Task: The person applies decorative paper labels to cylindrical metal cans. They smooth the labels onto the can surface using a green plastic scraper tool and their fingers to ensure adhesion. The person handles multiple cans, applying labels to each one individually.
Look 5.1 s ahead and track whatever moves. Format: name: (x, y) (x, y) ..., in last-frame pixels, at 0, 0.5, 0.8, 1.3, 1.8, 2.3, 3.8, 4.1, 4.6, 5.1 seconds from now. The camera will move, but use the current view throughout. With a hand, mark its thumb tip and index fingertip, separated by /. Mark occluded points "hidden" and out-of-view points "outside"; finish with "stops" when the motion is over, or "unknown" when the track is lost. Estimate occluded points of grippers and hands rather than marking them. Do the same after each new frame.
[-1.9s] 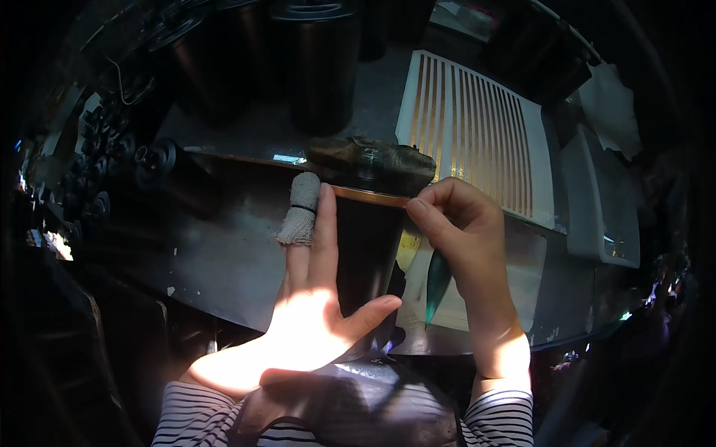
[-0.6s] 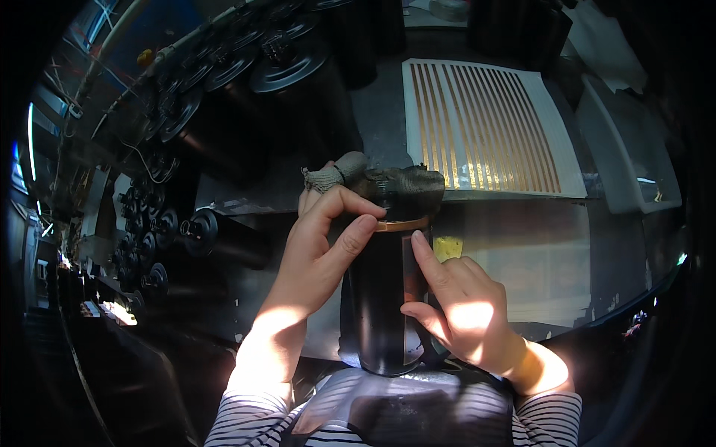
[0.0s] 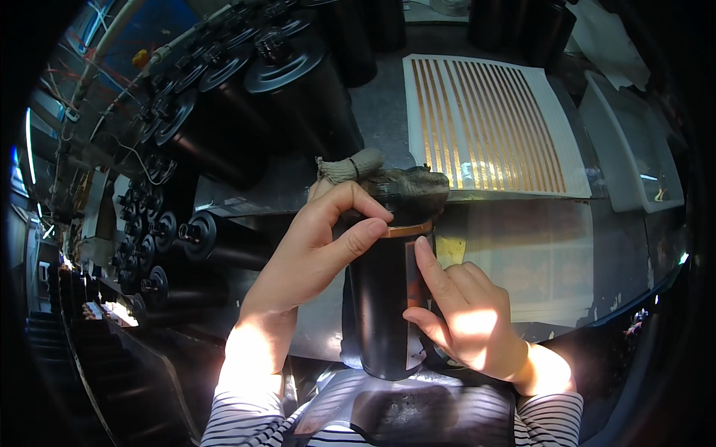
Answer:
green plastic scraper: hidden hidden hidden hidden (510, 269) (444, 257) (456, 246) (446, 255) (478, 269) (551, 293)
thin gold decal strip: (403, 231) (401, 232) (407, 231) (408, 233) (389, 218) (381, 219) (390, 228) (384, 226) (387, 232) (387, 218)
left hand: (387, 228)/(380, 222) (377, 228)/(381, 218) (390, 233)/(382, 220) (387, 236)/(381, 223) (366, 252)/(332, 202) (332, 269)/(372, 224) (371, 290)/(339, 216) (360, 297)/(335, 226) (382, 299)/(337, 226) (322, 305)/(335, 260)
right hand: (412, 314)/(422, 243) (412, 315)/(422, 243) (410, 315)/(419, 243) (412, 315)/(422, 244) (502, 228)/(487, 207) (451, 229)/(457, 185) (462, 222)/(472, 187) (451, 229)/(461, 192) (485, 258)/(485, 227) (552, 241)/(537, 249)

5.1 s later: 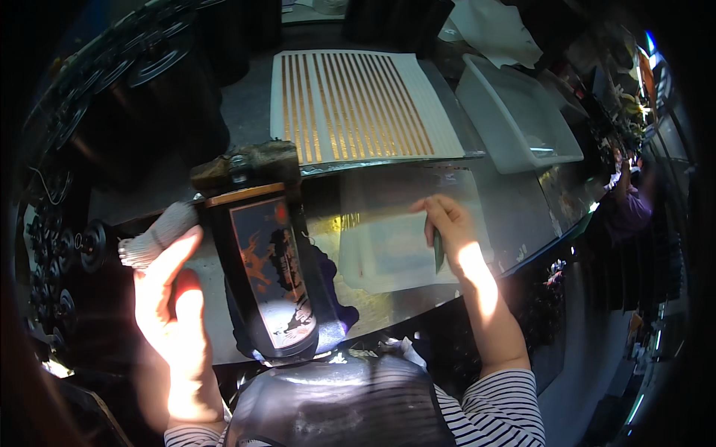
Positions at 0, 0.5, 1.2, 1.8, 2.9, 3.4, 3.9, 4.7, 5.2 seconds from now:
green plastic scraper: (439, 250) (465, 242) (387, 395) (359, 377) (353, 368) (357, 368) (358, 366) (367, 365) (372, 359)
thin gold decal strip: (245, 193) (245, 193) (245, 193) (245, 193) (239, 171) (237, 179) (242, 177) (238, 179) hidden
thin gold decal strip: hidden (442, 166) (323, 375) (300, 346) (299, 348) (310, 345) (305, 345) (294, 346) (300, 345)
left hand: (195, 286)/(197, 234) (367, 347)/(379, 319) (296, 385)/(294, 379) (268, 347)/(255, 351) (270, 340)/(244, 282) (271, 358)/(266, 331) (269, 356)/(269, 335) (299, 348)/(231, 296) (334, 353)/(329, 339)
right hand: (426, 202)/(413, 213) (461, 207)/(464, 199) (346, 377)/(340, 364) (324, 340)/(332, 333) (323, 337)/(338, 327) (326, 337)/(338, 326) (324, 336)/(335, 324) (321, 338)/(325, 331) (333, 315)/(330, 323)

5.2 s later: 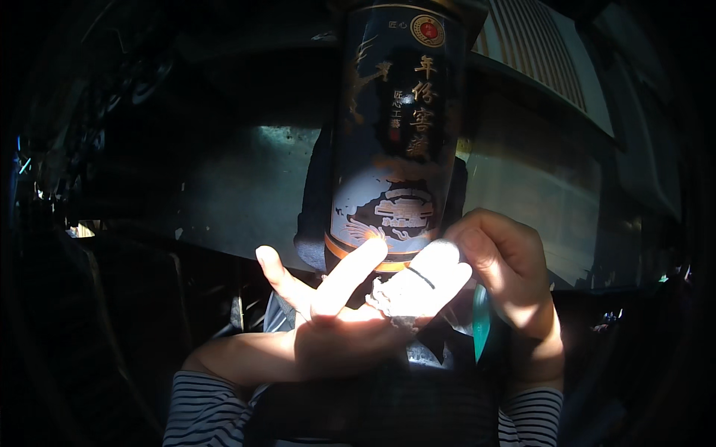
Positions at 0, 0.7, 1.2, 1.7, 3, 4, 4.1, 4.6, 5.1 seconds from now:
black cylindrical bottle with decorative label: (397, 134) (392, 137) (390, 135) (403, 129) (402, 131) (400, 124) stops
green plastic scraper: (481, 322) (483, 324) (468, 329) (480, 328) (494, 339) (463, 338) (470, 327) (498, 282) (516, 247)
thin gold decal strip: (388, 266) (374, 264) (379, 261) (408, 261) (387, 267) (396, 262) (389, 261) stops
left hand: (421, 296)/(444, 270) (418, 296)/(434, 276) (361, 281)/(332, 215) (417, 256)/(385, 170) (422, 301)/(444, 289) (408, 255)/(385, 174) (391, 270)/(348, 169) (383, 275)/(381, 203) (425, 279)/(347, 118)
right hand: (459, 237)/(443, 249) (450, 248)/(439, 257) (425, 263)/(439, 265) (446, 253)/(446, 251) (472, 250)/(450, 255) (454, 264)/(452, 240) (447, 274)/(442, 243) (452, 289)/(441, 258) (543, 183)/(518, 180)

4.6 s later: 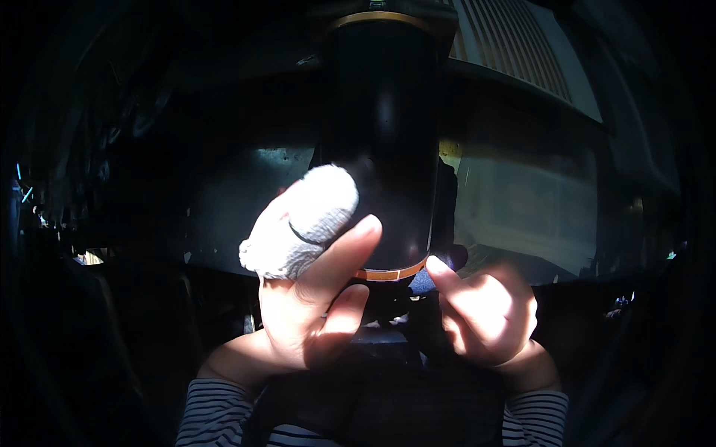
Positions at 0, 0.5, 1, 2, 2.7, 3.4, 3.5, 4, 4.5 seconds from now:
black cylindrical bottle with decorative label: (380, 143) (380, 147) (381, 154) (383, 151) (380, 145) (326, 146) (346, 164) (545, 426) (482, 396)
green plastic scraper: (491, 284) (508, 248) (450, 291) (447, 291) (445, 260) (369, 35) (380, 42) outside (466, 399)
thin gold decal strip: (380, 17) (383, 19) (388, 22) hidden (381, 16) (293, 24) (310, 29) (556, 430) hidden
thin gold decal strip: (389, 275) (383, 276) (369, 275) (375, 274) (378, 273) (346, 267) (355, 285) (518, 415) hidden
left hand: (380, 286)/(370, 223) (420, 287)/(334, 149) (343, 257)/(317, 181) (387, 257)/(323, 140) (363, 225)/(329, 149) (281, 287)/(294, 255) (257, 282)/(259, 244) (452, 302)/(516, 224) (559, 293)/(575, 257)
right hand: (447, 294)/(433, 267) (530, 185)/(506, 184) (452, 265)/(455, 248) (448, 285)/(463, 250) (451, 292)/(456, 284) outside (362, 12)/(373, 2) (566, 441)/(557, 441) (482, 399)/(476, 402)

